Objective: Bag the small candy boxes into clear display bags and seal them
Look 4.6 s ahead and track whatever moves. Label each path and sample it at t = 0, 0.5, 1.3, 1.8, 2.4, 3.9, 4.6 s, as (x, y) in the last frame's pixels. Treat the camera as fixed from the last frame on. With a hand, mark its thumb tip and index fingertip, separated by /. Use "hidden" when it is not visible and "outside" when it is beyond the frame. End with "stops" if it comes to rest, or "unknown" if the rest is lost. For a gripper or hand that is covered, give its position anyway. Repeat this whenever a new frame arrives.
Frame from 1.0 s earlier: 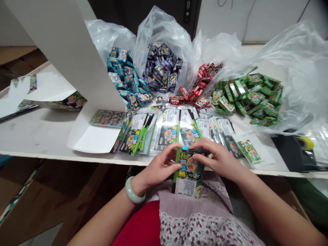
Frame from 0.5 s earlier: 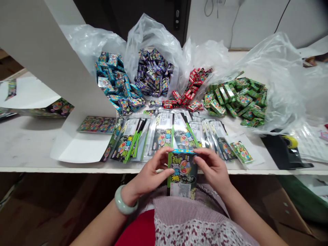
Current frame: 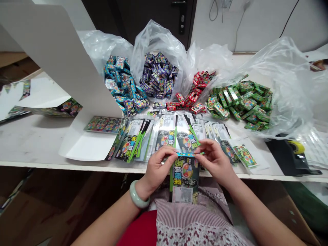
left hand: (176, 156)/(177, 158) (180, 158)/(179, 155) (179, 152)/(177, 153) (180, 156)/(182, 154) (181, 152)/(179, 157) (177, 151)/(178, 151) (180, 155)/(182, 157)
right hand: (197, 156)/(197, 151) (192, 156)/(193, 154) (193, 161)/(190, 158) (197, 158)/(196, 159) (198, 161)/(196, 161) (191, 156)/(185, 151) (194, 156)/(185, 156)

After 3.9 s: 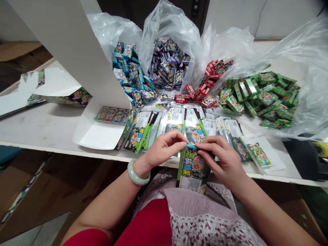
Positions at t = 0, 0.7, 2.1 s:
clear display bag with printed card and candy boxes: (194, 169) (195, 171) (197, 163)
left hand: (187, 145)/(188, 144) (191, 149)/(192, 151) (186, 145)/(188, 141)
right hand: (202, 151)/(196, 145) (205, 151)/(195, 150) (252, 136)/(248, 132)

